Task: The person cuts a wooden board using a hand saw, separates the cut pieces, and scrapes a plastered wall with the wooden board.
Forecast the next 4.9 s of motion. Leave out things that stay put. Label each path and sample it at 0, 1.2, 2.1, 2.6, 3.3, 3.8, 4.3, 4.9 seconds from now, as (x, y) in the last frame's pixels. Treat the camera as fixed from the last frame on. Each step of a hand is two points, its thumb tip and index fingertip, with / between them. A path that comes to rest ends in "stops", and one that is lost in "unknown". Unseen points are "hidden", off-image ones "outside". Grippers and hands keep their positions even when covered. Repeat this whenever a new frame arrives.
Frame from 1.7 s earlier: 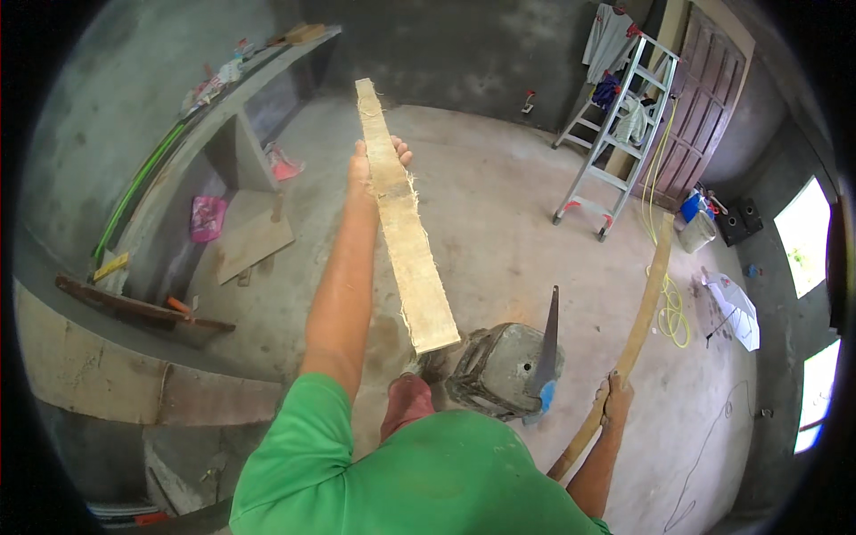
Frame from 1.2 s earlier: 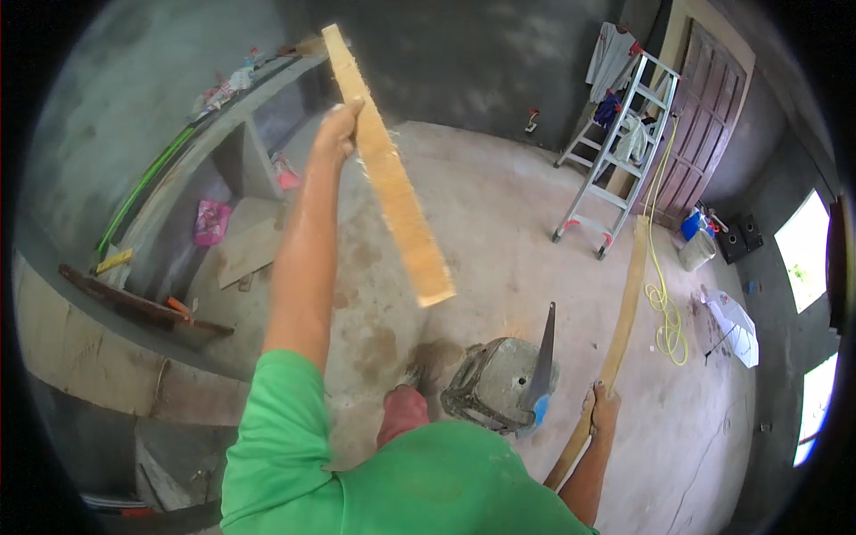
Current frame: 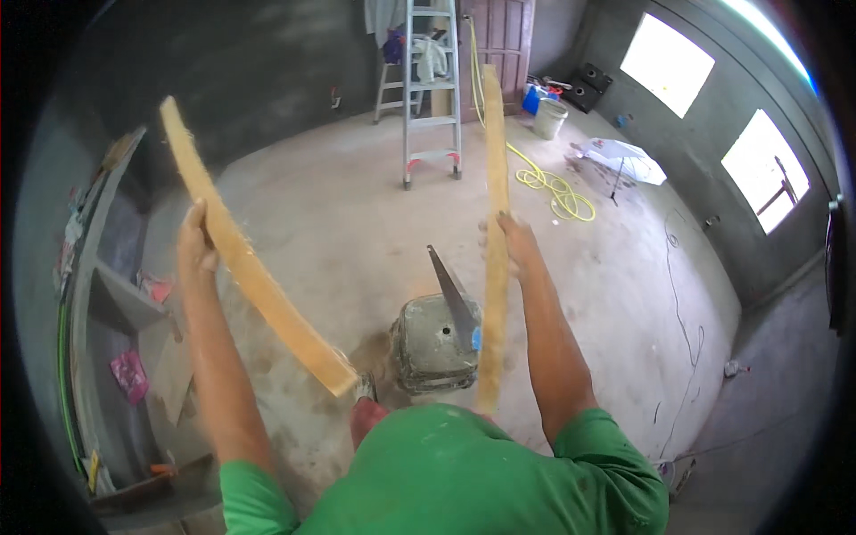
rough-edged plywood strip: (234, 254) (342, 187) (433, 185) (436, 179) (424, 140) (404, 129) (375, 157) (264, 221)
narrow plywood strip: (496, 241) (485, 225) (459, 215) (444, 210) (444, 176) (429, 169) (421, 177) (431, 305)
left hand: (199, 198)/(212, 201) (362, 202)/(365, 209) (448, 246)/(435, 219) (436, 240)/(437, 227) (448, 147)/(441, 141) (432, 134)/(429, 130) (389, 143)/(388, 152) (268, 203)/(273, 211)
right hand: (501, 216)/(490, 222) (518, 158)/(496, 160) (500, 150)/(480, 154) (456, 197)/(445, 198) (475, 133)/(428, 132) (461, 119)/(410, 126) (432, 156)/(414, 160) (459, 351)/(466, 344)

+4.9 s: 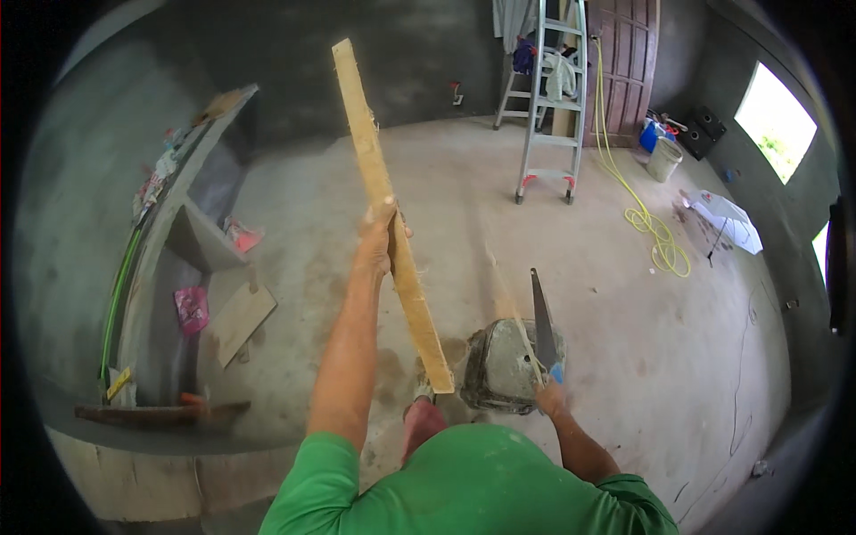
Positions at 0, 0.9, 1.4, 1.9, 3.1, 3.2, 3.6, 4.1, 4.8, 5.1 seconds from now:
rough-edged plywood strip: (385, 214) (379, 222) (409, 200) (412, 127) (425, 21) (426, 15) (434, 3) (441, 0) outside outside
narrow plywood strip: (519, 328) (514, 336) (513, 299) stops
left hand: (394, 197)/(396, 205) (381, 225)/(387, 234) (411, 241)/(404, 232) (382, 187)/(377, 168) (349, 75)/(344, 79) (354, 60)/(349, 65) (372, 39)/(366, 39) (387, 16)/(382, 12) (430, 20)/(429, 13) outside
right hand: (535, 384)/(543, 378) (528, 407)/(543, 398) (478, 328)/(488, 327) (396, 147)/(401, 151) (425, 15)/(429, 16) (427, 10)/(431, 11) outside/(437, 0) outside outside outside

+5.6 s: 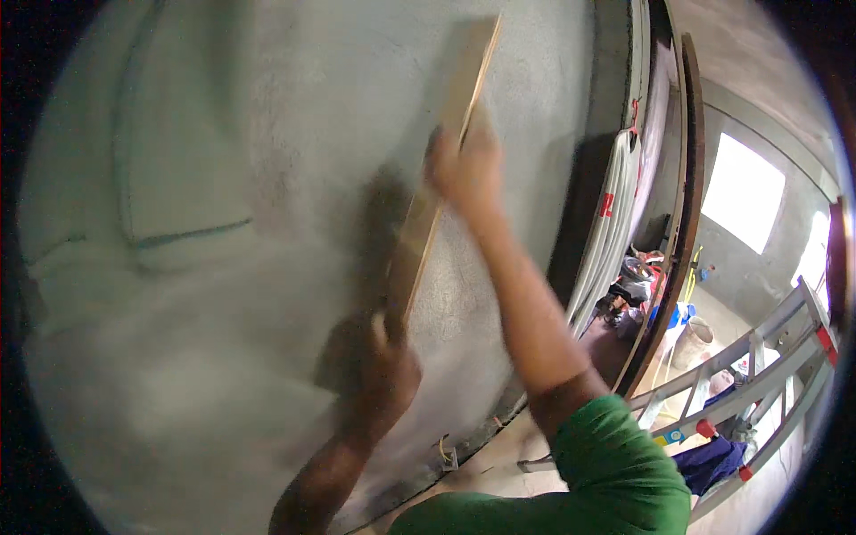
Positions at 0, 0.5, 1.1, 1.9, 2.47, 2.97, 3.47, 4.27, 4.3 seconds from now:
rough-edged plywood strip: (435, 181) (438, 240) (564, 251) outside hidden hidden hidden hidden hidden
left hand: (402, 351)/(387, 310) (400, 385)/(394, 340) (486, 384)/(476, 353) unknown
right hand: (442, 128)/(466, 99) (437, 190)/(457, 162) (629, 137)/(618, 127) unknown

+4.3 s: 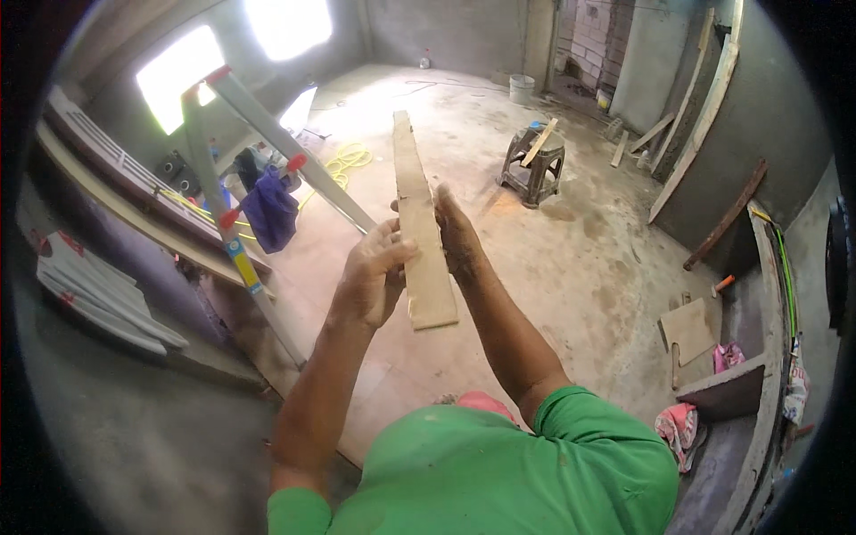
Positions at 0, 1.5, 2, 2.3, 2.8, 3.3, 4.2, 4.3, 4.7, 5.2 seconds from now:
rough-edged plywood strip: (419, 221) (498, 227) (421, 196) (202, 214) (90, 428) hidden hidden hidden (49, 374) hidden
left hand: (412, 244)/(418, 222) (472, 242)/(498, 245) (396, 281)/(411, 279) (234, 403)/(227, 397) unknown
right hand: (435, 190)/(407, 197) (486, 159)/(479, 168) (425, 151)/(420, 155) (217, 259)/(220, 263) (116, 453)/(118, 447) unknown

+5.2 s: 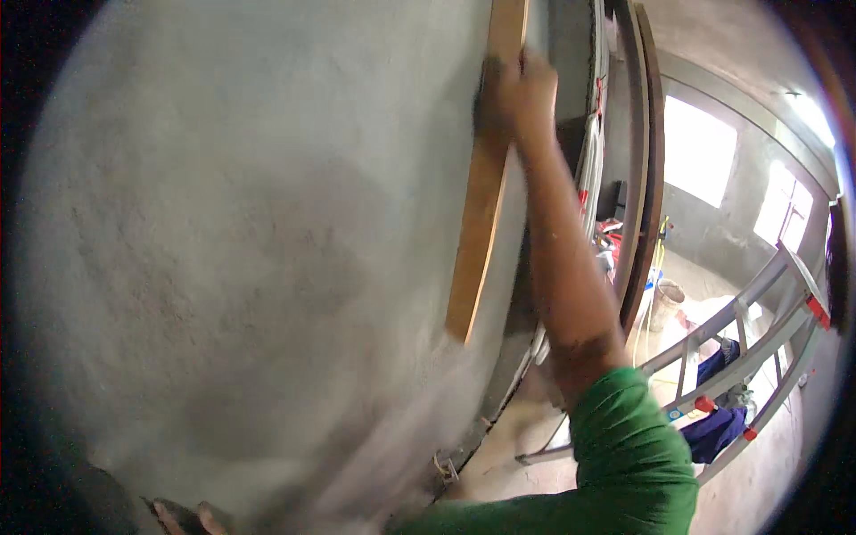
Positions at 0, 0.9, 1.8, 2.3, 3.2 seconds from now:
rough-edged plywood strip: (495, 120) (469, 217) (550, 406) (341, 344) (292, 293)
left hand: (204, 510)/(152, 499) (185, 500)/(143, 489) (479, 518)/(494, 499) outside (330, 520)/(284, 502)
right hand: (495, 64)/(506, 63) (489, 145)/(482, 139) (558, 411)/(549, 395) (330, 364)/(342, 355) (293, 356)/(312, 339)

